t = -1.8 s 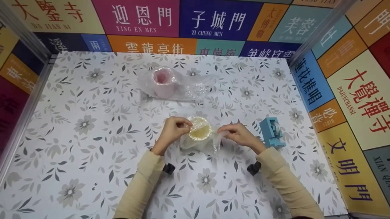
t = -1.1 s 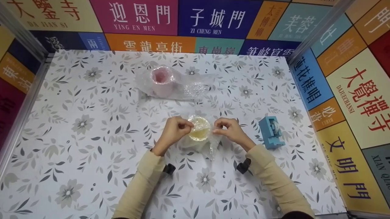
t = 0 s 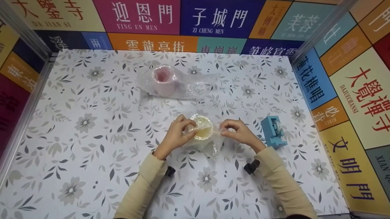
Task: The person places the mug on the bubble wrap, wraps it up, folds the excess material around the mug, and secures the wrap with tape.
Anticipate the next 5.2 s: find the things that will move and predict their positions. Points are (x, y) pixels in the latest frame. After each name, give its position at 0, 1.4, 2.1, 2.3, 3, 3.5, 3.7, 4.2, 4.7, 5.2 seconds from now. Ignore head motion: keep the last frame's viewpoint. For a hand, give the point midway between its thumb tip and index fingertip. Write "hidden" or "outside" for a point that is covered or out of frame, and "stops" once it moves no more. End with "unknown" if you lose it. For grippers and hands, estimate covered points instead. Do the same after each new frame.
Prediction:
right hand: (226, 129) (230, 114) (221, 123) (218, 124) (216, 123) (219, 126) (237, 127) (285, 131) (284, 135) (287, 135)

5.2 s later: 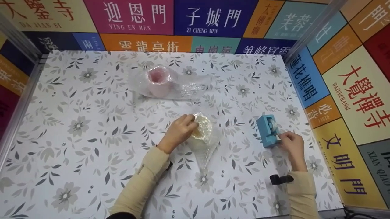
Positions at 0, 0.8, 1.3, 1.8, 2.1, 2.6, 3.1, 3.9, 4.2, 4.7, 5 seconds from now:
strip of clear tape: (278, 137) (276, 146) (282, 149) (253, 130) (225, 121) (211, 119) (202, 120) (201, 120) stops
right hand: (282, 134) (282, 147) (286, 147) (257, 129) (230, 119) (216, 118) (207, 120) (205, 118) stops

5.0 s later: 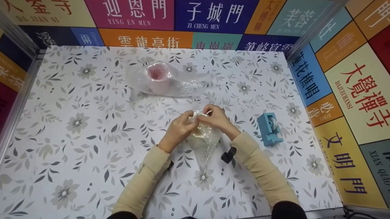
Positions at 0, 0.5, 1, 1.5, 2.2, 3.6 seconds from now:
pale yellow mug: (199, 129) (200, 129) (200, 129) (200, 129) (201, 129) (213, 119)
clear bubble wrap sheet: (203, 138) (203, 138) (204, 138) (204, 138) (205, 139) (213, 128)
left hand: (200, 117) (199, 118) (199, 118) (200, 119) (198, 122) (209, 104)
right hand: (205, 114) (203, 113) (202, 113) (202, 113) (202, 113) (222, 104)

